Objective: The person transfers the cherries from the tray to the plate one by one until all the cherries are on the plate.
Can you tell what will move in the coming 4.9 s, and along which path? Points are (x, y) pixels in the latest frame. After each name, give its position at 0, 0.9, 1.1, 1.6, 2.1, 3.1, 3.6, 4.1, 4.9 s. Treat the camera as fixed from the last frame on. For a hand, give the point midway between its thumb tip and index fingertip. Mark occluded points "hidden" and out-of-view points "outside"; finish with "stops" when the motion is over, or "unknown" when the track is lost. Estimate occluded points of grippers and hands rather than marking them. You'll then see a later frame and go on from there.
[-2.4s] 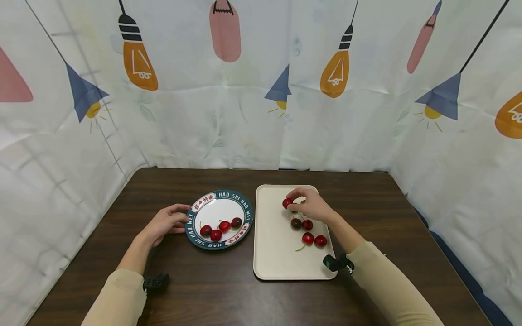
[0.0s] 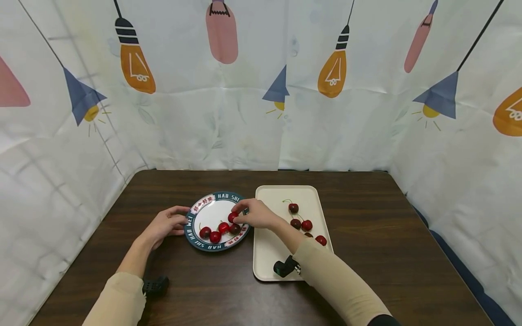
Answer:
dark red cherry: (294, 208) (294, 208) (294, 208) (294, 208) (294, 208) (293, 208) (293, 207) (291, 201) (275, 201)
right hand: (223, 218) (227, 213) (233, 211) (254, 205) (272, 203) (286, 208) (285, 209) (283, 204) (266, 204)

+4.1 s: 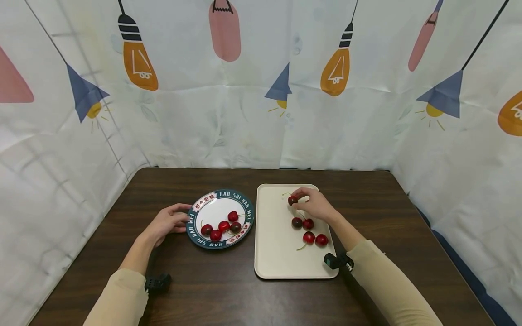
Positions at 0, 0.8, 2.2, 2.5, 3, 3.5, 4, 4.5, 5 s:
dark red cherry: (293, 200) (276, 200) (244, 212) (241, 215) stops
right hand: (284, 203) (268, 202) (234, 215) (230, 218) (236, 214) (258, 204) (277, 203) (292, 206) (300, 217)

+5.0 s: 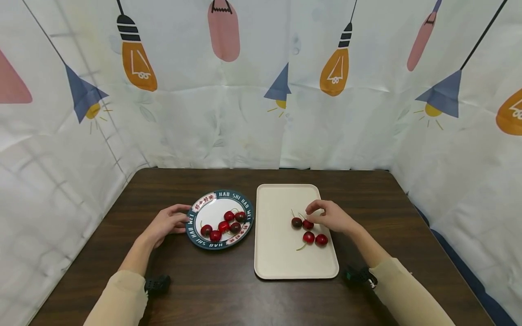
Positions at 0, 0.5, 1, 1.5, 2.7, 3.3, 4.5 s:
red cherry: (308, 224) (308, 223) (307, 220) (303, 211) (264, 211) (251, 215) (238, 218)
right hand: (299, 217) (301, 224) (301, 222) (296, 214) (256, 213) (240, 218) (229, 220)

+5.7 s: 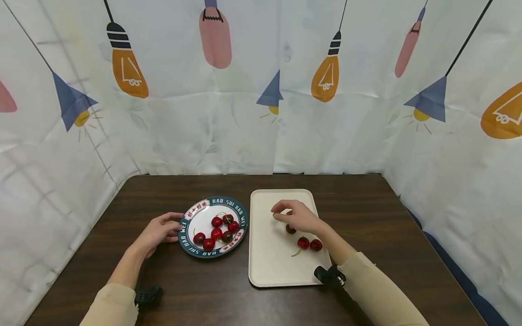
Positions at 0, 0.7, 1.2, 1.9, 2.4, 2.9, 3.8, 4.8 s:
red cherry: (316, 245) (316, 245) (316, 245) (316, 243) (311, 228) (302, 219) (281, 213) (247, 213)
right hand: (265, 216) (297, 226) (306, 242) (309, 246) (304, 233) (295, 223) (273, 216) (236, 216)

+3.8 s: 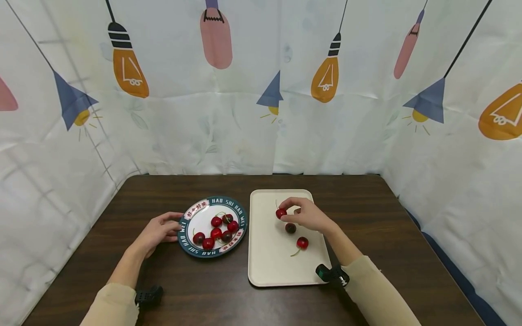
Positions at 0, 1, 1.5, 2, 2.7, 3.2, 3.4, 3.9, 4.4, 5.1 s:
red cherry: (281, 213) (247, 213) (238, 218) (231, 222) stops
right hand: (272, 216) (236, 216) (227, 221) (221, 223) (231, 218) (254, 212) (262, 213) (279, 216) (283, 226) (283, 230)

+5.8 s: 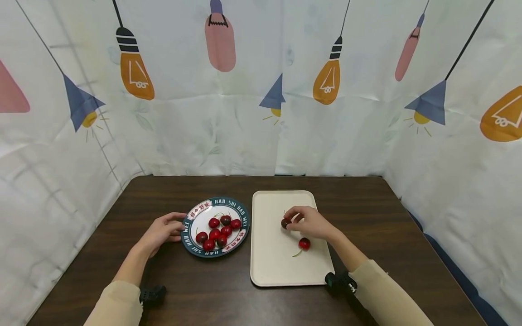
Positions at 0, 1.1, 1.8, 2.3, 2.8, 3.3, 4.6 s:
dark red cherry: (286, 223) (246, 224) (236, 225) stops
right hand: (278, 226) (237, 227) (225, 227) (222, 225) (239, 219) (263, 220) (296, 244)

